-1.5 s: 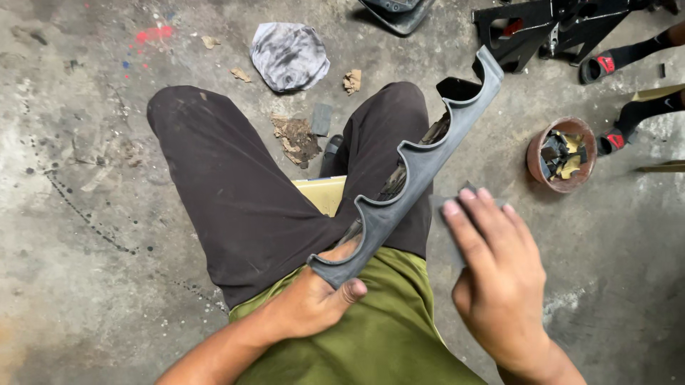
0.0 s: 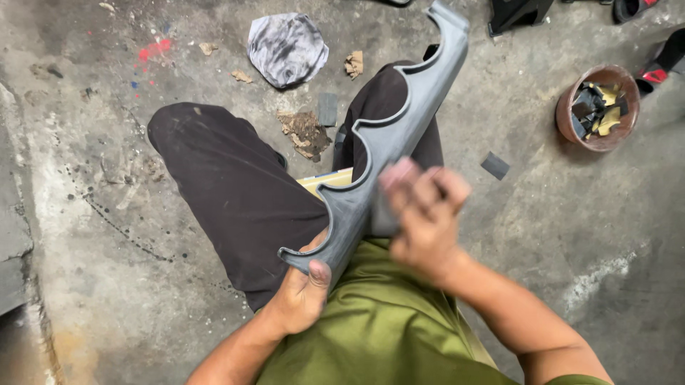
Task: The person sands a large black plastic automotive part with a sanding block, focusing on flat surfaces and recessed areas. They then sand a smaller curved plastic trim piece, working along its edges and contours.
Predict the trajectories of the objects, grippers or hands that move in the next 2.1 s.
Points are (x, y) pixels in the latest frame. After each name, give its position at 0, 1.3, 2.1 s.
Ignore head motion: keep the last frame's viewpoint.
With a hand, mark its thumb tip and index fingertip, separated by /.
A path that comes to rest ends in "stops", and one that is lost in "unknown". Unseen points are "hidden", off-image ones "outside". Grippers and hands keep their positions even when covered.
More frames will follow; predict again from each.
dark gray scalloped plastic engine cover: (381, 158) (386, 162) (349, 162)
small gray sandpaper piece: (385, 209) (480, 111) (472, 75)
left hand: (321, 264)/(343, 222) (322, 269)/(346, 225) (260, 212)/(276, 196)
right hand: (401, 227)/(387, 185) (485, 136)/(469, 87) (441, 130)/(441, 85)

